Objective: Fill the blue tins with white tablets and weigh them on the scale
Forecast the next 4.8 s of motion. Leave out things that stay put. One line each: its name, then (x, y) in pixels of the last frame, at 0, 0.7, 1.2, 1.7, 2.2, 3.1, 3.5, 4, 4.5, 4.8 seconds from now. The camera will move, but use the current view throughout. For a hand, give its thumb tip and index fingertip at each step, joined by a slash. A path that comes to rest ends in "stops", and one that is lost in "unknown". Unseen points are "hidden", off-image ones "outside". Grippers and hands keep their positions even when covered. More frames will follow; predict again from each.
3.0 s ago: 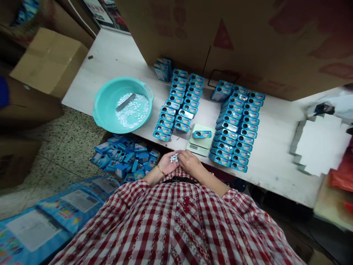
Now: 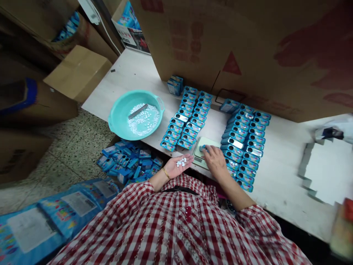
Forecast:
blue tin: (207, 149) (208, 150) (208, 150) (208, 150) (208, 150) (199, 153) (203, 155) (205, 155) (205, 156) (208, 155)
handful of white tablets: (181, 163) (180, 169) (185, 165) (179, 164) (180, 164) (187, 157) (191, 156) (195, 157) stops
left hand: (184, 157)/(189, 155) (183, 161)/(185, 162) (186, 158)/(193, 159) (179, 158)/(185, 156) (180, 159)/(185, 157) (186, 150)/(191, 150) (192, 149)/(197, 148) (198, 150)/(200, 149) stops
right hand: (202, 157)/(199, 152) (185, 169)/(180, 167) (208, 150)/(204, 147) (221, 150)/(218, 149) (213, 151)/(210, 150) (199, 164)/(192, 157) (198, 165)/(193, 158) (202, 163)/(197, 157) (207, 163)/(201, 155) (210, 161)/(204, 154)

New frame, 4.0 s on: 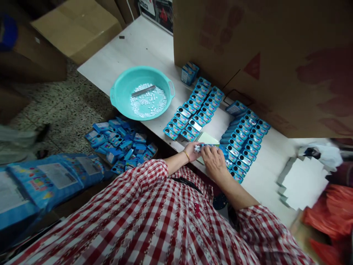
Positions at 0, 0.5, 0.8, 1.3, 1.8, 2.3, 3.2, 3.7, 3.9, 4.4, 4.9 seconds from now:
handful of white tablets: (197, 149) (197, 147) (198, 147) (184, 149) (177, 162) (175, 162) (181, 155) (178, 155) stops
left hand: (201, 143)/(204, 142) (200, 141)/(204, 141) (201, 141)/(204, 142) (186, 144)/(190, 143) (182, 155)/(184, 156) (181, 157)/(183, 158) (184, 149)/(189, 150) (181, 149)/(186, 148) stops
right hand: (206, 155)/(201, 149) (211, 156)/(206, 148) (213, 155)/(209, 148) (214, 150)/(217, 144) (182, 164)/(179, 160) (181, 165)/(178, 163) (224, 148)/(224, 145) (221, 149)/(220, 147) (216, 147)/(215, 145) (221, 148)/(218, 145) (223, 148)/(221, 145)

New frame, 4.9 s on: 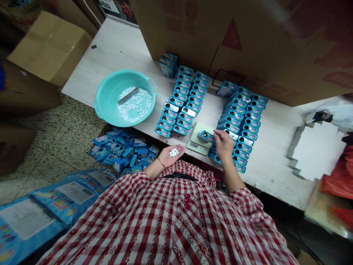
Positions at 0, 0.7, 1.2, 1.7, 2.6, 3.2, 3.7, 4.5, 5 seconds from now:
blue tin: (207, 136) (208, 137) (184, 141) (178, 137) stops
blue tin: (227, 88) (227, 88) (227, 88) (225, 88) (205, 136) stops
handful of white tablets: (174, 152) (169, 153) (169, 154) (170, 150) (178, 153) (173, 160) (181, 149) (174, 157) (184, 146)
left hand: (176, 147)/(180, 146) (171, 147)/(174, 145) (173, 147)/(175, 147) (174, 144)/(175, 144) (180, 146)/(186, 146) (177, 152)/(184, 151) (184, 141)/(190, 142) (178, 148)/(184, 148) (187, 138)/(194, 138)
right hand: (216, 135)/(214, 132) (207, 141)/(212, 131) (187, 145)/(186, 138) (222, 97)/(225, 88) (191, 150)/(191, 141) (177, 162)/(173, 159) (201, 138)/(197, 136) (178, 158)/(175, 156) (199, 139)/(196, 136)

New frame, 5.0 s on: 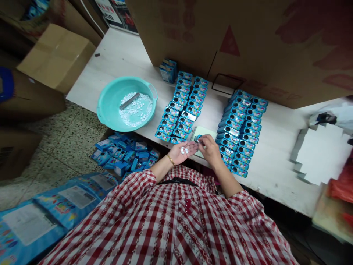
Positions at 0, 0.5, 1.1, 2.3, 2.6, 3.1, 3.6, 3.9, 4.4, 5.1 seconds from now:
handful of white tablets: (184, 150) (176, 157) (175, 163) (176, 158) (176, 157) (174, 157) (174, 156) (179, 155) (175, 155) (185, 153)
left hand: (187, 143)/(194, 143) (179, 150)/(186, 149) (179, 154)/(187, 153) (179, 152)/(186, 154) (180, 151)/(186, 152) (179, 150)/(184, 152) (178, 150)/(183, 151) (182, 150)/(186, 151) (178, 149)/(181, 151) (188, 146)/(195, 147)
right hand: (199, 143)/(196, 141) (197, 150)/(193, 146) (178, 167)/(173, 162) (175, 166)/(172, 165) (191, 153)/(188, 150) (212, 138)/(210, 138) (219, 145)/(218, 144) (206, 148)/(205, 144) (209, 145)/(205, 144) (200, 149)/(198, 146)

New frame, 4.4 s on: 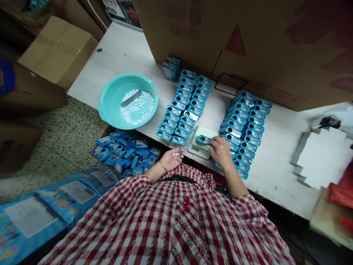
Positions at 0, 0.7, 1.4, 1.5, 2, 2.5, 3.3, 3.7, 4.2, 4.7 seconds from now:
blue tin: (205, 140) (205, 140) (204, 139) (207, 130) (216, 89) stops
blue tin: (221, 165) (221, 165) (221, 165) (221, 165) (221, 165) (221, 163) (206, 141) (206, 141) (206, 141) (201, 145)
handful of white tablets: (176, 155) (186, 153) (178, 153) (175, 154) (167, 156) (180, 153) hidden hidden hidden hidden
left hand: (179, 149)/(182, 150) (189, 146)/(197, 147) (182, 146)/(188, 146) (179, 146)/(183, 146) (170, 148)/(172, 148) (185, 148)/(186, 150) (180, 150)/(185, 151) (181, 152)/(189, 155) (182, 153)/(188, 156) (186, 143)/(191, 143)
right hand: (210, 146)/(206, 144) (201, 150)/(199, 147) (205, 141)/(206, 134) (210, 130)/(211, 124) (221, 89)/(219, 82) (221, 169)/(219, 166) (192, 153)/(189, 148) (185, 166)/(181, 164) (196, 158)/(194, 152) (204, 151)/(200, 141)

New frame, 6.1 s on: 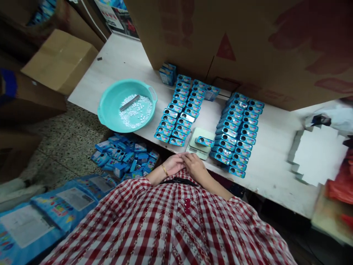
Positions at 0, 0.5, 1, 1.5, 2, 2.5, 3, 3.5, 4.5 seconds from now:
blue tin: (205, 142) (205, 142) (205, 142) (205, 142) (203, 139) (211, 97) stops
blue tin: (221, 158) (221, 158) (221, 158) (221, 158) (221, 158) (221, 158) (220, 156) (203, 145) (203, 144)
handful of white tablets: (181, 155) (181, 159) (181, 163) (179, 159) (176, 155) (169, 157) (179, 156) (178, 158) hidden
left hand: (184, 161)/(189, 152) (182, 167)/(187, 159) (184, 160)/(188, 158) (181, 156)/(185, 153) (178, 155)/(181, 150) (171, 154)/(173, 150) (181, 154)/(184, 151) (180, 155)/(184, 152) (175, 153)/(183, 156)
right hand: (187, 162)/(183, 156) (180, 165)/(178, 164) (203, 144)/(200, 141) (222, 145)/(220, 141) (207, 143)/(207, 135) (217, 101)/(215, 93) (220, 161)/(219, 157) (208, 151)/(204, 149) (181, 168)/(178, 168)

